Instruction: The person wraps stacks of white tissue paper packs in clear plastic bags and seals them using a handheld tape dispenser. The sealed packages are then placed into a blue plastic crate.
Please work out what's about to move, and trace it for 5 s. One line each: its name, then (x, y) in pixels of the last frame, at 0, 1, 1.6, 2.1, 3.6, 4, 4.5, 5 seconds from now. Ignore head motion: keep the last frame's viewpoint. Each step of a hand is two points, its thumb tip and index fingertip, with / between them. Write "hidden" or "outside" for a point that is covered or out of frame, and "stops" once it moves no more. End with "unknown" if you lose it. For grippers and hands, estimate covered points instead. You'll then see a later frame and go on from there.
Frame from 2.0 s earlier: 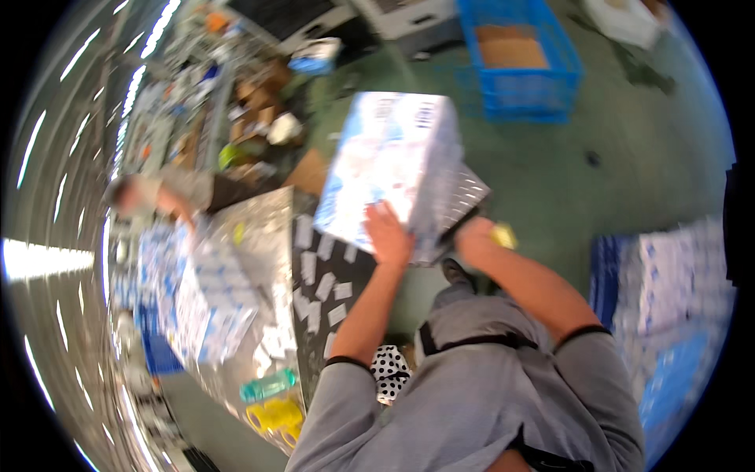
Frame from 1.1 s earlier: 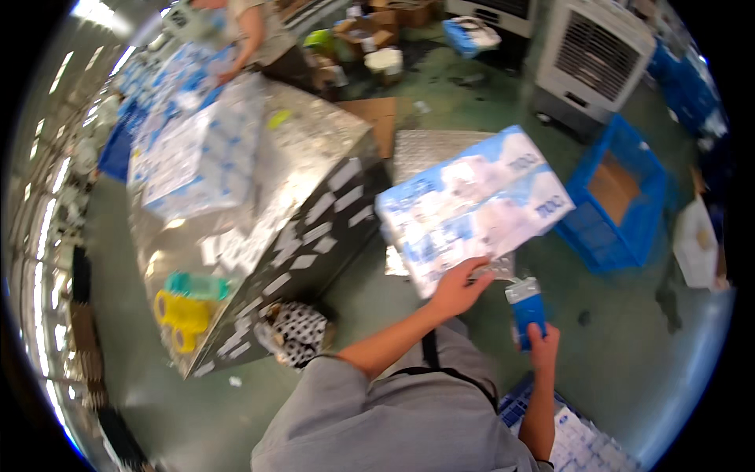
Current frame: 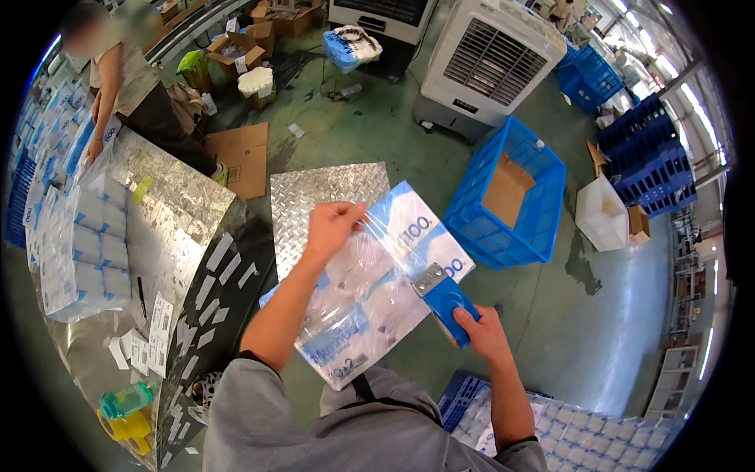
plastic-wrapped bundle of tissue packs: (368, 286) (370, 283) (370, 287) (367, 271) (364, 284) (369, 307) (344, 310) (367, 286)
blue handheld tape dispenser: (446, 302) (437, 255) (454, 277) (479, 329) (473, 356) (480, 311) (199, 302) (159, 301)
left hand: (370, 214)/(370, 223) (374, 207)/(362, 205) (406, 223)/(406, 199) (402, 217)/(396, 192) (461, 268)/(440, 252) (460, 355)/(450, 338) (214, 329)/(205, 332) (170, 311)/(150, 307)
right hand: (454, 310)/(452, 327) (443, 253)/(443, 270) (465, 276)/(466, 295) (488, 334)/(486, 346) (473, 354)/(480, 358) (485, 333)/(479, 327) (323, 385)/(323, 369) (379, 379)/(387, 367)

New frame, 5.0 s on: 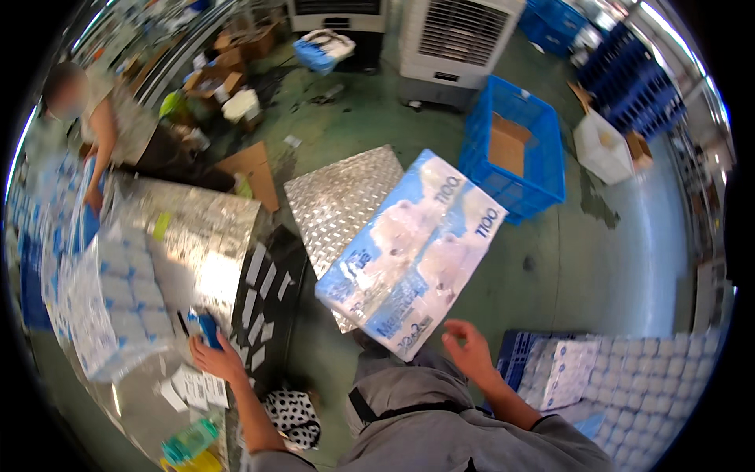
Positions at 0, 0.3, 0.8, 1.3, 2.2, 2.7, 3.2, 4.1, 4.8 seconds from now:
plastic-wrapped bundle of tissue packs: (410, 250) (420, 248) (400, 238) (349, 235) (484, 286) (593, 425) (597, 462) (585, 466) (584, 458)
blue handheld tape dispenser: (205, 328) (183, 345) stops
left hand: (219, 333)/(198, 335) (349, 253)/(325, 234) (355, 191)/(337, 190) (289, 171)/(283, 168) (474, 228)/(448, 226) (606, 369)/(589, 370) (587, 450)/(597, 434) (574, 470)/(591, 462) (577, 461)/(594, 453)
right hand: (446, 337)/(449, 323) (437, 282)/(456, 266) (405, 291)/(432, 272) (416, 278)/(406, 290) (494, 342)/(473, 336) (588, 468)/outside outside outside outside

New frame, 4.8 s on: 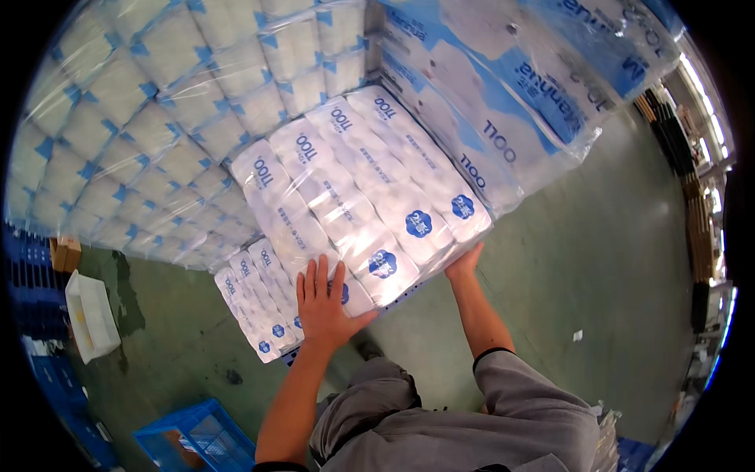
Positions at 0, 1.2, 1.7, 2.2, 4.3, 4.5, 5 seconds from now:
plastic-wrapped bundle of tissue packs: (360, 195) (356, 204) (406, 245) (335, 345) stops
left hand: (374, 312)/(341, 266) (339, 300)/(319, 262) (343, 289)/(320, 251) (352, 278)/(338, 233) outside outside outside
right hand: (481, 239)/(462, 231) (379, 304)/(364, 312) (411, 359)/(406, 366) (378, 450)/(368, 451) unknown

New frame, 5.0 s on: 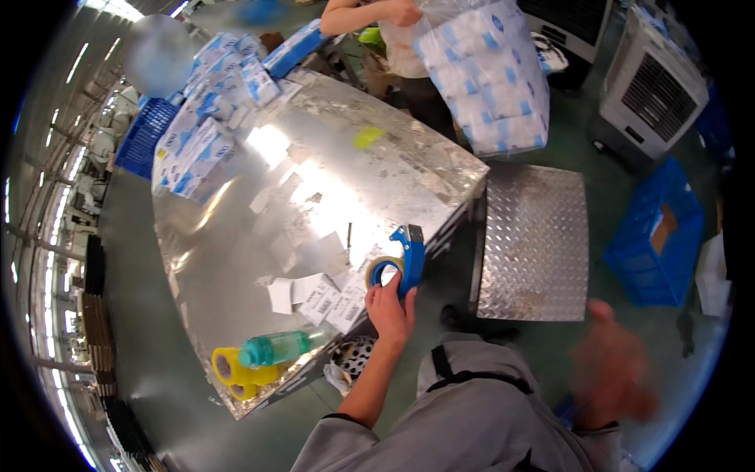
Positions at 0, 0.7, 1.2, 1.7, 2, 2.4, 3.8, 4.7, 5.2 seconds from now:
blue handheld tape dispenser: (400, 263) (581, 336) (594, 341) (492, 409) (468, 403) (525, 389) (653, 229) (664, 209) (620, 178)
plastic-wrapped bundle of tissue packs: (486, 73) (486, 73) (486, 73) (581, 205) (608, 241) (614, 243) (674, 225) (617, 225) (601, 231)
left hand: (415, 289)/(401, 274) (570, 363)/(583, 344) (583, 309)/(591, 291) (553, 191)/(536, 167) (569, 259)/(551, 243) (584, 258)/(570, 243) (468, 248)/(442, 218) (432, 245)/(428, 249) (431, 241)/(428, 248)
right hand: (620, 357)/(593, 362) (580, 348)/(566, 342) (596, 340)/(587, 339) (500, 395)/(489, 401) (476, 392)/(464, 396) (528, 380)/(512, 388) (631, 230)/(647, 237) (640, 216)/(662, 217) (616, 214)/(634, 183)

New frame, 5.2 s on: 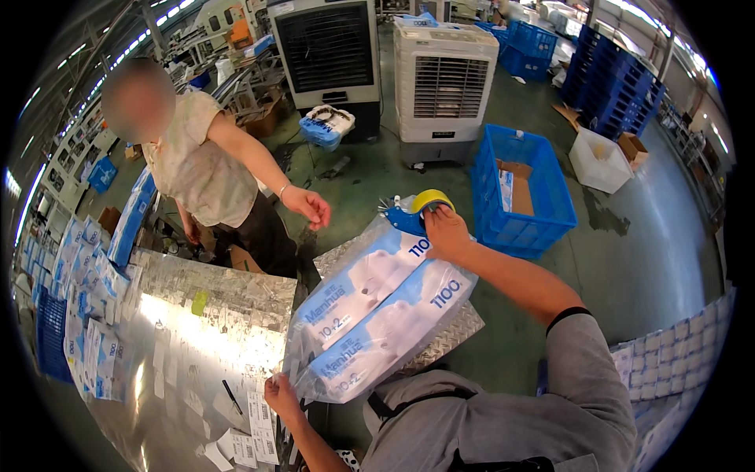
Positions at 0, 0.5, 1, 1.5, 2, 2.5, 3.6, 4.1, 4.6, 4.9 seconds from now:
blue handheld tape dispenser: (413, 214) (491, 192) (503, 236) (564, 250) (556, 249) (597, 281) (514, 387) (475, 349) (490, 354) (489, 357)
plastic-wrapped bundle of tissue packs: (380, 307) (382, 302) (391, 315) (423, 331) (427, 327) (435, 325) (421, 318) (408, 319) stops
left hand: (281, 375)/(282, 380) (280, 376)/(277, 374) (278, 362)/(283, 367) (270, 355)/(272, 360) (392, 334)/(376, 310) (394, 310)/(380, 312) (409, 352)/(415, 322) (395, 335)/(385, 308) (392, 321)/(394, 299) (375, 314)/(372, 312)
right hand: (429, 247)/(428, 209) (480, 219)/(492, 204) (491, 263)/(501, 259) (551, 261)/(551, 268) (548, 260)/(549, 266) (604, 290)/(594, 296) (525, 419)/(496, 411) (460, 386)/(457, 364) (471, 397)/(468, 374) (470, 402)/(467, 381)

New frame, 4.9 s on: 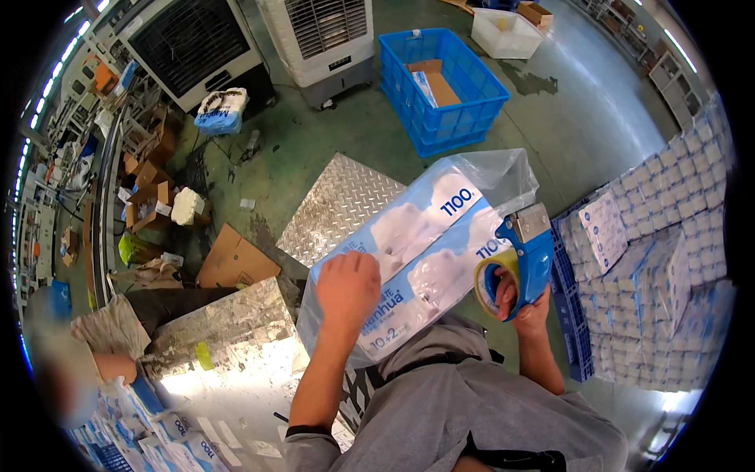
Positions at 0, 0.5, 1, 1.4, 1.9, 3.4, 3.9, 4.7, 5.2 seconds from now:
blue handheld tape dispenser: (518, 260) (468, 239) (411, 239) (419, 253) (415, 254) (398, 238) (387, 222) (402, 215) (473, 296)
plastic-wrapped bundle of tissue packs: (407, 257) (404, 259) (409, 266) (409, 266) (409, 266) (424, 242) (426, 277) (413, 272) (414, 258)
left hand: (374, 272)/(371, 272) (396, 306)/(396, 302) (380, 287)/(375, 285) (371, 217)/(394, 239) (385, 222)/(384, 234) (374, 237)/(368, 231) (459, 273)/(444, 234) (450, 281)/(423, 255) (417, 265)/(393, 238)
right hand: (526, 313)/(506, 292) (471, 288)/(457, 271) (413, 269)/(412, 267) (428, 294)/(426, 281) (423, 284)/(425, 283) (401, 241)/(409, 251) (395, 238)/(404, 250) (387, 186)/(383, 203) (484, 298)/(480, 313)

